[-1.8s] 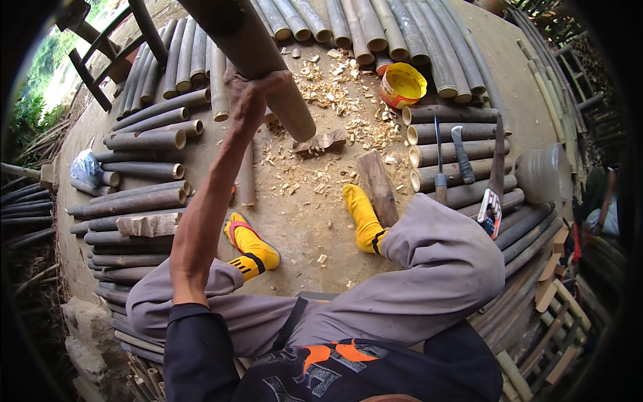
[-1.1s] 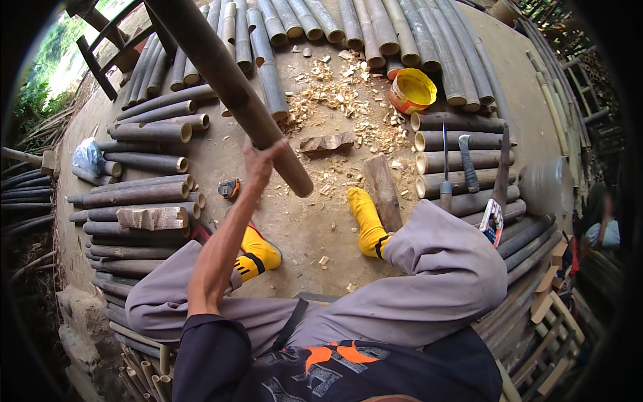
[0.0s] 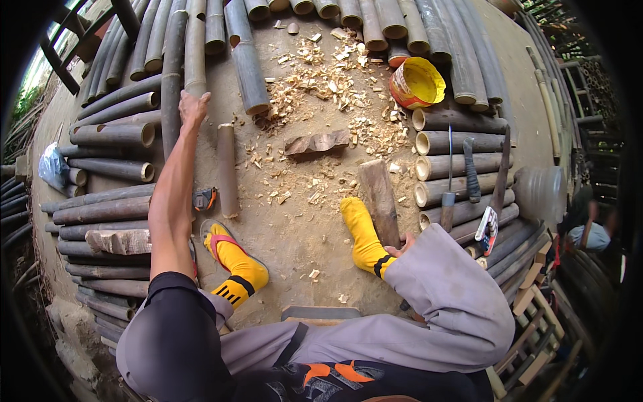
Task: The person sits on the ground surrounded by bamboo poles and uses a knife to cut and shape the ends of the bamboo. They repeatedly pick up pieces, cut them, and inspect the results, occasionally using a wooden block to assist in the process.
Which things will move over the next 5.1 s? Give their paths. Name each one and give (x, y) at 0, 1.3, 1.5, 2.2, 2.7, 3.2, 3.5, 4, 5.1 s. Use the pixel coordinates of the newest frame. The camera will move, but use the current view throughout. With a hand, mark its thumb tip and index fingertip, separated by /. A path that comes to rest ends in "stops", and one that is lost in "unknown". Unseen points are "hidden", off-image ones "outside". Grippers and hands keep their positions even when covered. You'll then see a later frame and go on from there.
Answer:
tan bamboo pole with one round hole: (197, 48) (390, 142) (406, 169) (363, 99) (328, 163) (320, 151) stops
short brown bamboo piece: (227, 171) (227, 171) (227, 171) (227, 171) (227, 171) (226, 166) (208, 189) (268, 197) (451, 72)
left hand: (203, 95)/(187, 98) (233, 216)/(233, 171) (246, 242)/(247, 198) (317, 162)/(302, 132) (271, 203)/(251, 188) (243, 178)/(236, 179) (192, 159)/(193, 153) (203, 148)/(234, 140) (317, 170)/(315, 163)
right hand: (384, 249)/(401, 237) (445, 143)/(453, 108) (435, 136)/(430, 108) (338, 126)/(358, 106) (319, 190)/(339, 177) (339, 181)/(354, 163) (396, 202)/(400, 190) (351, 258)/(348, 247) (429, 77)/(440, 76)

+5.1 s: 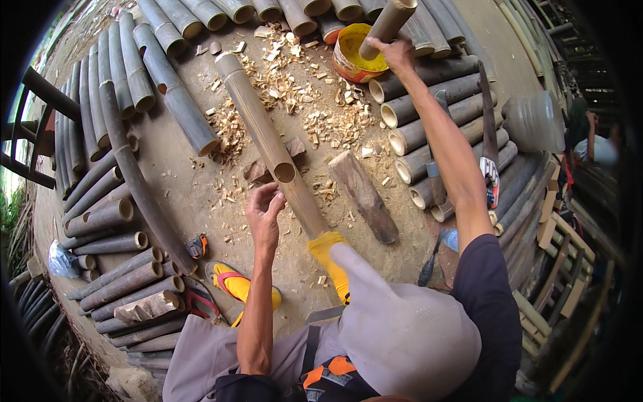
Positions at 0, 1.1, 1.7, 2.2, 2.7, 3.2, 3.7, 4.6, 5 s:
long dark speckled bamboo pole: (131, 176) (131, 176) (131, 176) (131, 176) (131, 176) (131, 176) (131, 176) (139, 174) (297, 79)
short brown bamboo piece: (387, 28) (275, 196) (260, 202) (279, 189) (280, 190) (280, 187) (289, 180) (295, 172) (295, 172)
long wooden mallet block: (363, 197) (363, 197) (363, 197) (375, 183) (349, 197) (341, 193) (355, 182) (350, 241) (350, 241)
left hand: (279, 193)/(276, 184) (334, 170)/(305, 146) (327, 164)/(301, 143) (343, 148)/(320, 126) (337, 147)/(319, 131) (332, 154)/(314, 136) (341, 154)/(319, 133) (179, 225)/(169, 222) (155, 205)/(131, 180)
right hand: (366, 41)/(380, 34) (302, 174)/(300, 156) (291, 138)/(286, 110) (395, 228)/(410, 182) (378, 250)/(404, 154) (365, 239)/(385, 152) (371, 240)/(400, 156) (390, 223)/(393, 201) (425, 170)/(436, 121)

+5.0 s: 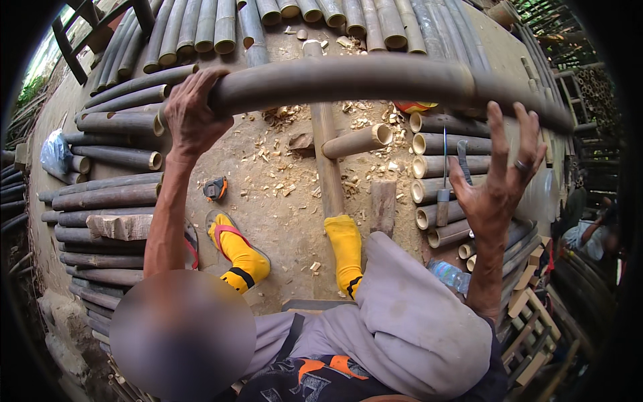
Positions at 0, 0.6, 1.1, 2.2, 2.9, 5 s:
long dark speckled bamboo pole: (387, 78) (400, 114) (391, 121) (383, 128) (375, 115) (124, 125)
tan bamboo pole with one round hole: (325, 147) (325, 147) (325, 147) (325, 147) (325, 147) (84, 147)
short brown bamboo piece: (357, 142) (362, 142) (358, 143) (349, 145) (349, 145) (99, 128)
left hand: (228, 107)/(229, 70) (366, 155)/(361, 126) (365, 158)/(358, 141) (397, 202)/(393, 193) (404, 194)/(393, 175) (133, 139)/(129, 136)
right hand: (465, 160)/(487, 114) (392, 191)/(418, 141) (382, 186)/(412, 137) (351, 91)/(400, 60) (399, 236)/(413, 211) (324, 189)/(325, 170)

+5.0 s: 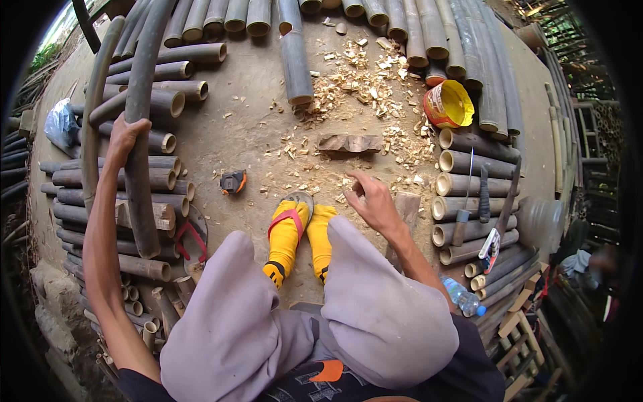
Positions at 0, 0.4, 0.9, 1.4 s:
long dark speckled bamboo pole: (138, 106) (142, 118) (145, 112) (145, 112)
tan bamboo pole with one round hole: (91, 126) (91, 142) stops
short brown bamboo piece: (110, 107) (113, 128) (116, 121) (116, 121)
blue-grey bamboo pole with two holes: (292, 42) (295, 42) (282, 77) (290, 83)
left hand: (147, 121)/(142, 118) (149, 144)/(138, 140) (226, 92)/(232, 103) (267, 130)/(272, 101)
right hand: (351, 198)/(353, 179) (289, 97)/(316, 69) (282, 161)/(292, 141) (378, 126)/(396, 106)

